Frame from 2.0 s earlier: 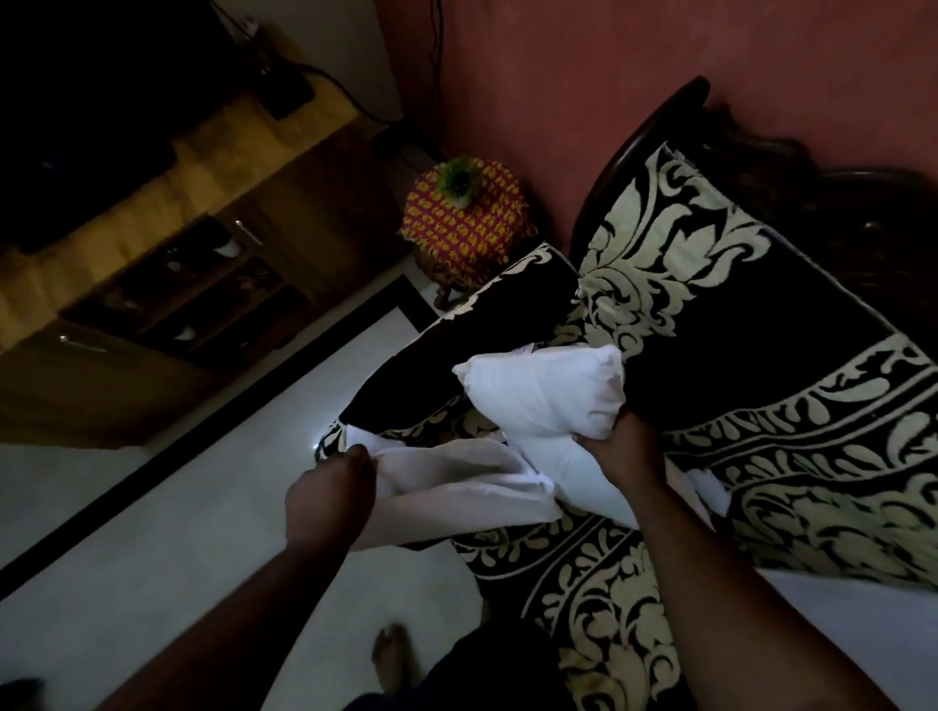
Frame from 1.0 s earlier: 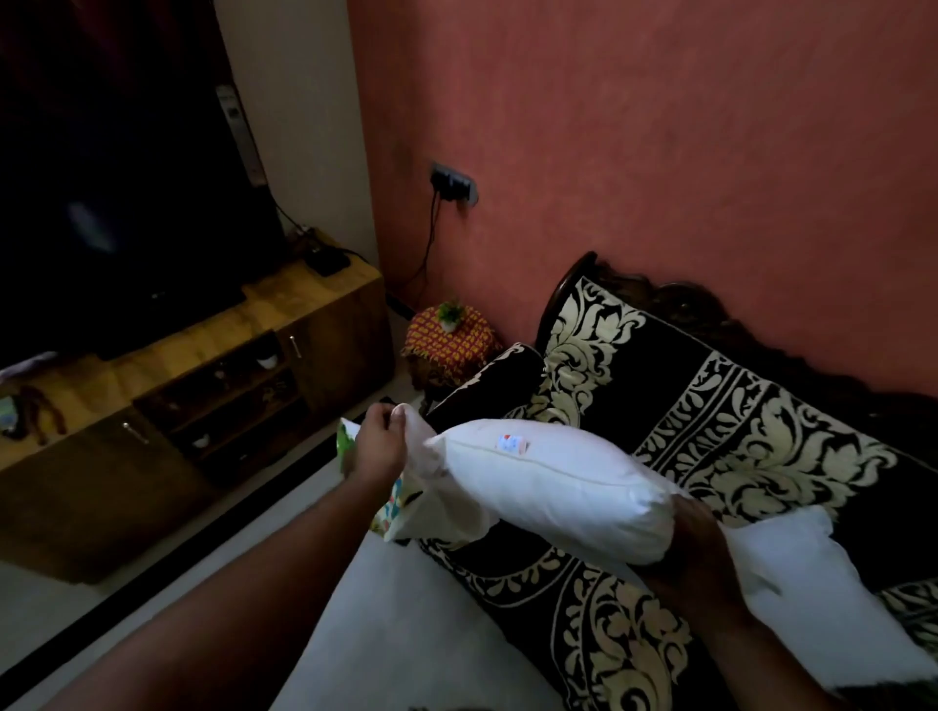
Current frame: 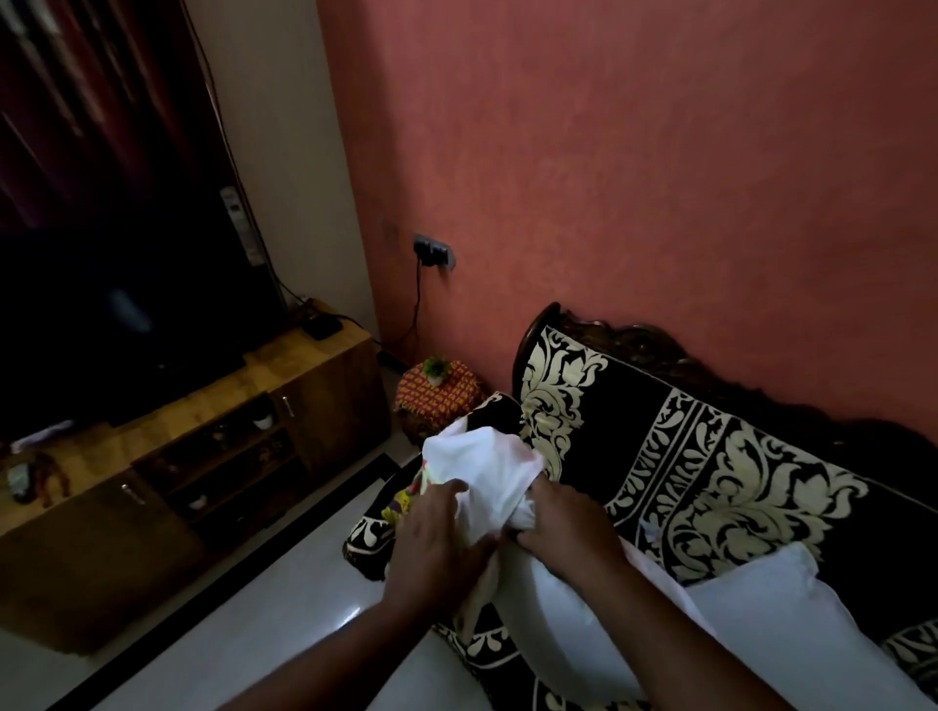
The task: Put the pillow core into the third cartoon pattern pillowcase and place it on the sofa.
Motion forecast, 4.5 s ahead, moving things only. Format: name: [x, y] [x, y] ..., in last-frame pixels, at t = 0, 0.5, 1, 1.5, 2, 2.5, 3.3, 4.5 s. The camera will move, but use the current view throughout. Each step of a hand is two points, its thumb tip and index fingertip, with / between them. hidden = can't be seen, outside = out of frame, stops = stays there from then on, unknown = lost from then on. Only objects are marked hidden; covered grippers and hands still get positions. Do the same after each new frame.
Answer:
white pillow core: [550, 601] [553, 579] [523, 498] [548, 483] [524, 518] [534, 509] [529, 534] [611, 538]
blue elephant "Happy World" pillowcase: [462, 476] [453, 469] [379, 458] [428, 528] [411, 540] [416, 479] [456, 528] [562, 455]
left hand: [502, 535]/[470, 493] [486, 503]/[471, 501] [466, 425]/[445, 443] [455, 433]/[463, 444] [397, 422]/[400, 431] [468, 429]/[446, 399] [505, 383]/[502, 404] [489, 592]/[477, 563]
right hand: [512, 523]/[526, 479] [502, 514]/[527, 447] [598, 552]/[663, 531] [585, 509]/[632, 456] [553, 536]/[579, 484] [552, 492]/[597, 462] [516, 518]/[556, 505] [678, 441]/[676, 437]

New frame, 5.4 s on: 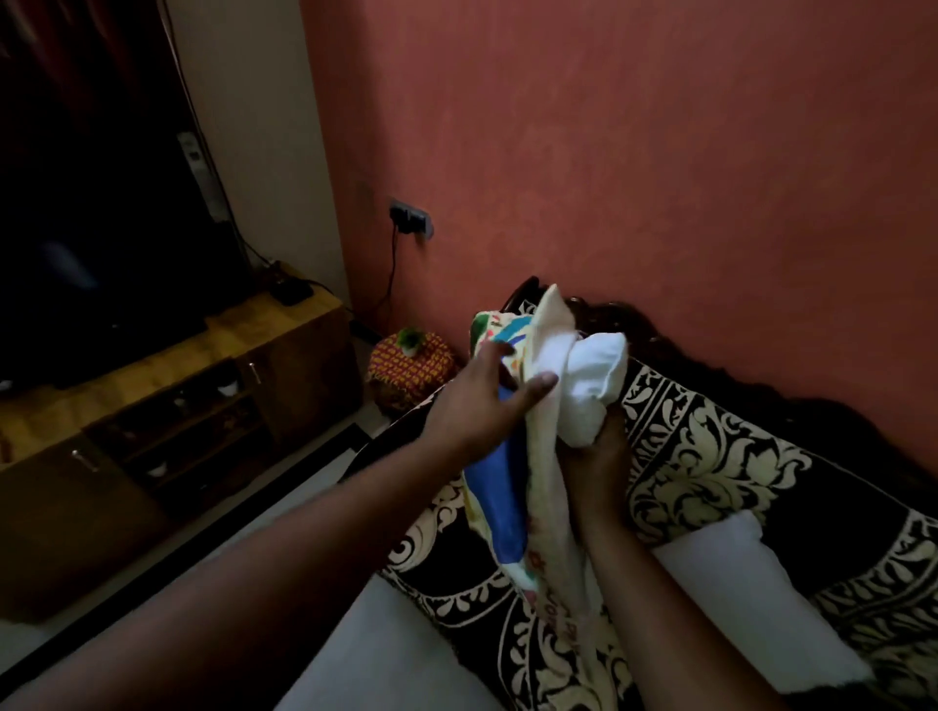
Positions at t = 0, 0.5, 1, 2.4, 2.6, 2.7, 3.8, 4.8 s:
white pillow core: [589, 403] [497, 407] [422, 410] [412, 353] [403, 348] [404, 346] hidden hidden
blue elephant "Happy World" pillowcase: [520, 462] [490, 490] [388, 452] [384, 368] [385, 369] [387, 373] [379, 371] [387, 414]
left hand: [554, 376]/[523, 363] [560, 383]/[543, 409] [364, 427]/[347, 369] [383, 336]/[370, 343] [376, 356]/[361, 350] [371, 355]/[358, 350] [354, 318]/[338, 336] [337, 373]/[335, 376]

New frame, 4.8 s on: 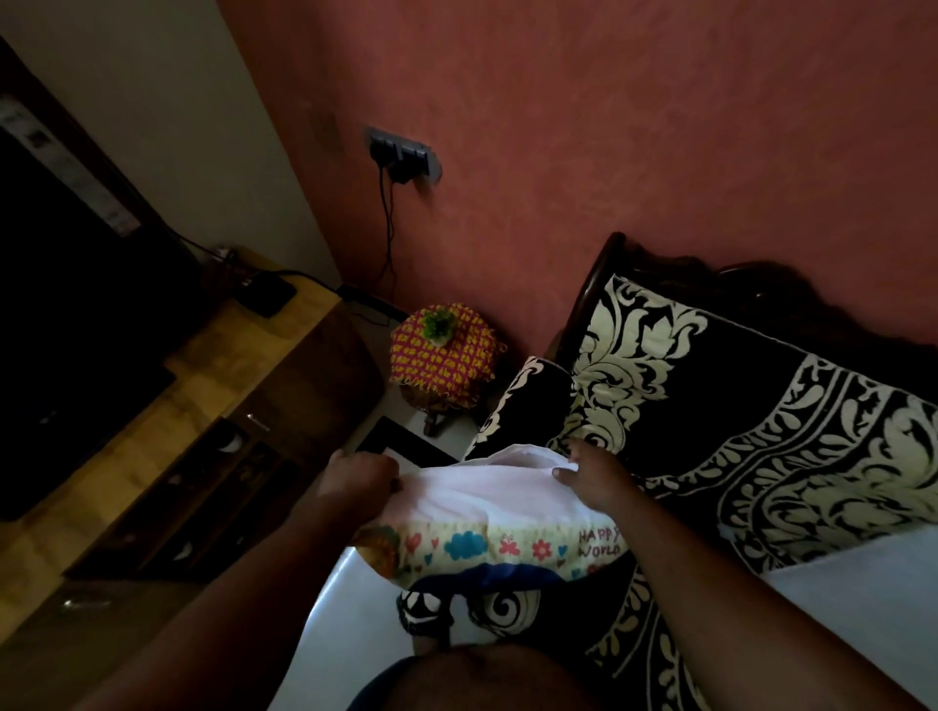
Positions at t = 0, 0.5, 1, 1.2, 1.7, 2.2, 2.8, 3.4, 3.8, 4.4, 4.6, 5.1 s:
blue elephant "Happy World" pillowcase: [484, 525] [478, 531] [478, 504] [478, 486] [478, 445] [481, 447] [648, 504] [689, 477] [694, 431] [708, 424] [698, 427] [700, 420]
left hand: [395, 479]/[391, 476] [389, 458]/[387, 457] [379, 438]/[367, 449] [370, 420]/[362, 425] [374, 371]/[364, 376] [380, 372]/[370, 386] [567, 404]/[548, 397] [640, 473]/[598, 421] [611, 403]/[599, 365] [597, 345]/[592, 339] [588, 351]/[588, 348] [590, 345]/[587, 339]
right hand: [554, 472]/[573, 461] [537, 483]/[550, 493] [559, 426]/[567, 432] [549, 445]/[562, 429] [583, 373]/[585, 373] [584, 387]/[585, 389] [773, 486]/[772, 482] [753, 483]/[751, 482] [749, 459]/[761, 448] [826, 453]/[818, 447] [819, 455]/[814, 450] [803, 439]/[809, 439]

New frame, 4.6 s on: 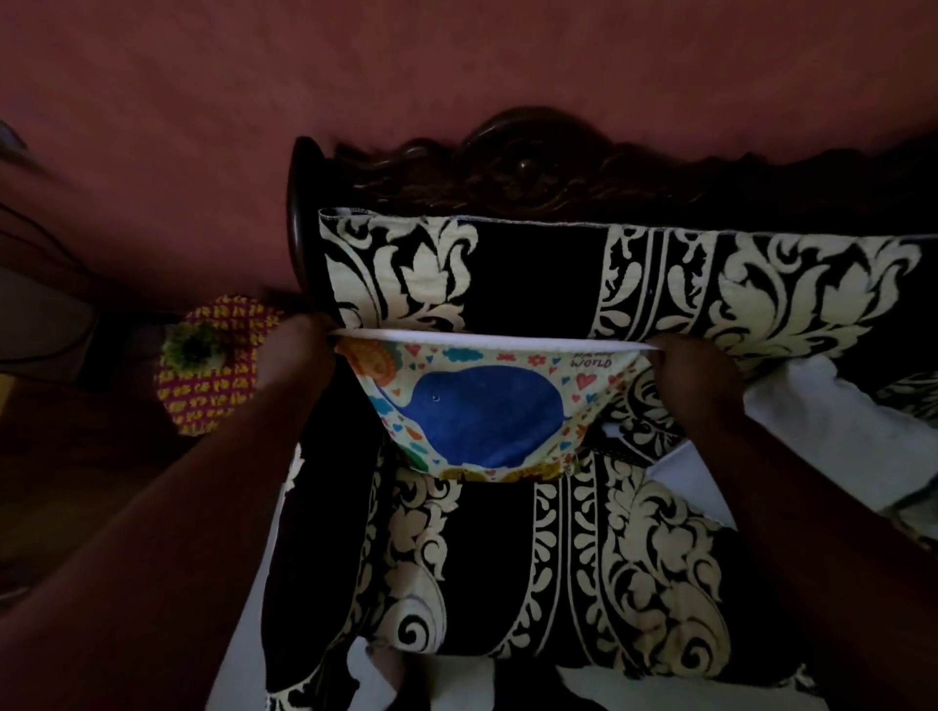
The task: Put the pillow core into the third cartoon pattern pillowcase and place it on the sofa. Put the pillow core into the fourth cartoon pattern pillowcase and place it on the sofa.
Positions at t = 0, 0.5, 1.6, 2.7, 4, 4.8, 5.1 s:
blue elephant "Happy World" pillowcase: [488, 410] [486, 402] outside hidden hidden hidden hidden
left hand: [330, 343]/[335, 336] [328, 335]/[326, 323] outside unknown
right hand: [657, 355]/[651, 347] [633, 344]/[642, 337] outside unknown

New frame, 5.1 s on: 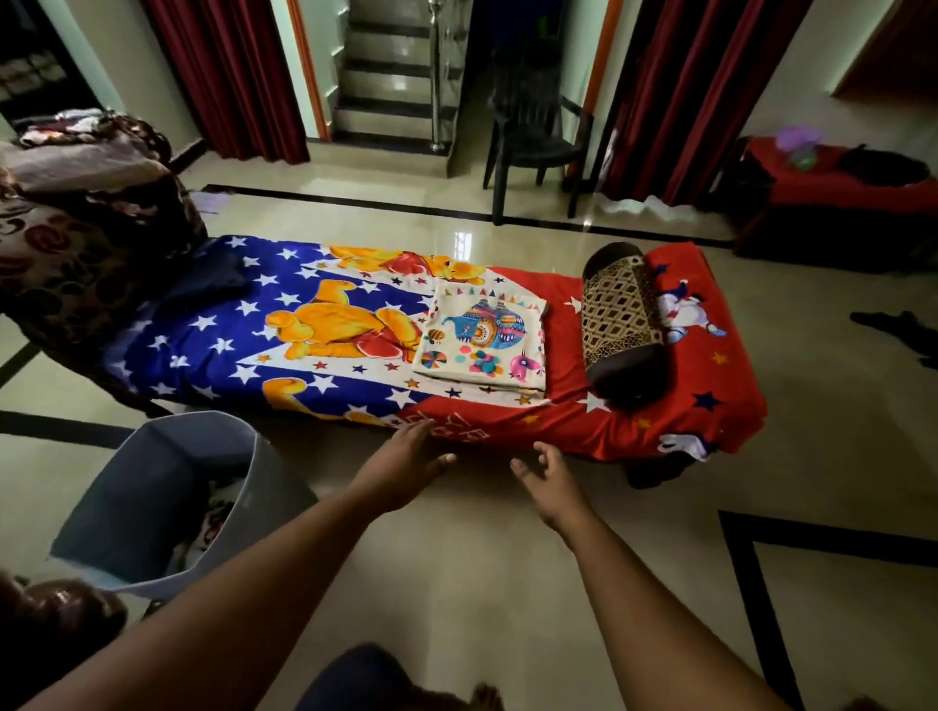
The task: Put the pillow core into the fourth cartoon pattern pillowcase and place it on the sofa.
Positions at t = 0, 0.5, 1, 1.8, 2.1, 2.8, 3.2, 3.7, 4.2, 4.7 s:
multicolored circus elephant pillowcase: [484, 337] [484, 337] [484, 337] [484, 328] [484, 298] [476, 315] [428, 328] [366, 357] [325, 582] outside
left hand: [458, 458]/[438, 416] [457, 357]/[441, 345] [486, 345]/[468, 342] [520, 347]/[500, 349] [516, 321]/[491, 311] [469, 234]/[469, 230] [408, 227]/[413, 224] [325, 265]/[326, 264] [236, 677]/outside outside
right hand: [511, 461]/[533, 443] [509, 362]/[524, 354] [525, 347]/[532, 353] [530, 359]/[530, 367] [504, 319]/[504, 323] [481, 264]/[488, 274] [463, 268]/[469, 272] [380, 335]/[374, 310] [251, 511]/[245, 520] outside

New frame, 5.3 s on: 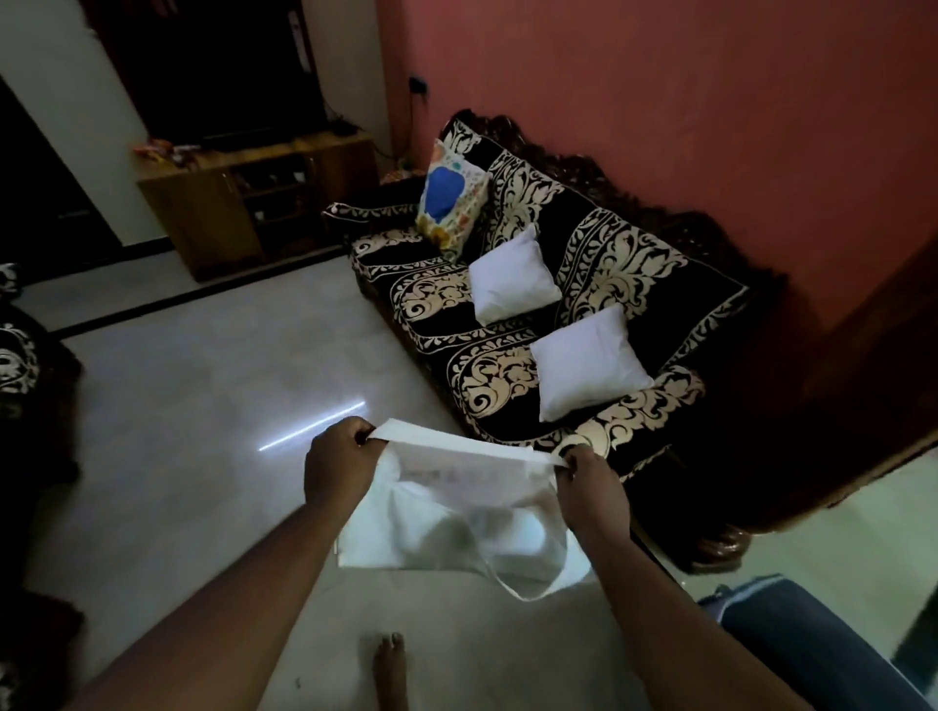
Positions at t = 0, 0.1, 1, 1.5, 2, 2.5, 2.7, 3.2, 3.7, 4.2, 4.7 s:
white pillow core: [513, 279] [513, 279] [513, 279] [513, 279] [513, 279] [513, 279] [513, 279] [506, 277] [502, 281] [493, 282] [475, 240]
multicolored circus elephant pillowcase: [462, 510] [454, 487] [421, 352] [406, 295] [408, 256] [440, 262] [446, 266] [452, 244] [448, 248] [438, 247] [406, 225]
left hand: [381, 437]/[376, 445] [380, 418]/[371, 431] [358, 298]/[351, 316] [348, 253]/[342, 270] [363, 224]/[367, 234] [415, 219]/[412, 229] [429, 229]/[426, 234] [440, 233]/[434, 241] [432, 237]/[429, 242] [424, 233]/[419, 240] [385, 202]/[387, 213]
right hand: [563, 472]/[568, 466] [550, 446]/[550, 440] [501, 340]/[501, 345] [468, 279]/[473, 290] [468, 255]/[470, 263] [485, 273]/[500, 283] [485, 282]/[501, 292] [511, 259]/[542, 254] [499, 263]/[526, 262] [495, 261]/[510, 261] [483, 223]/[492, 220]

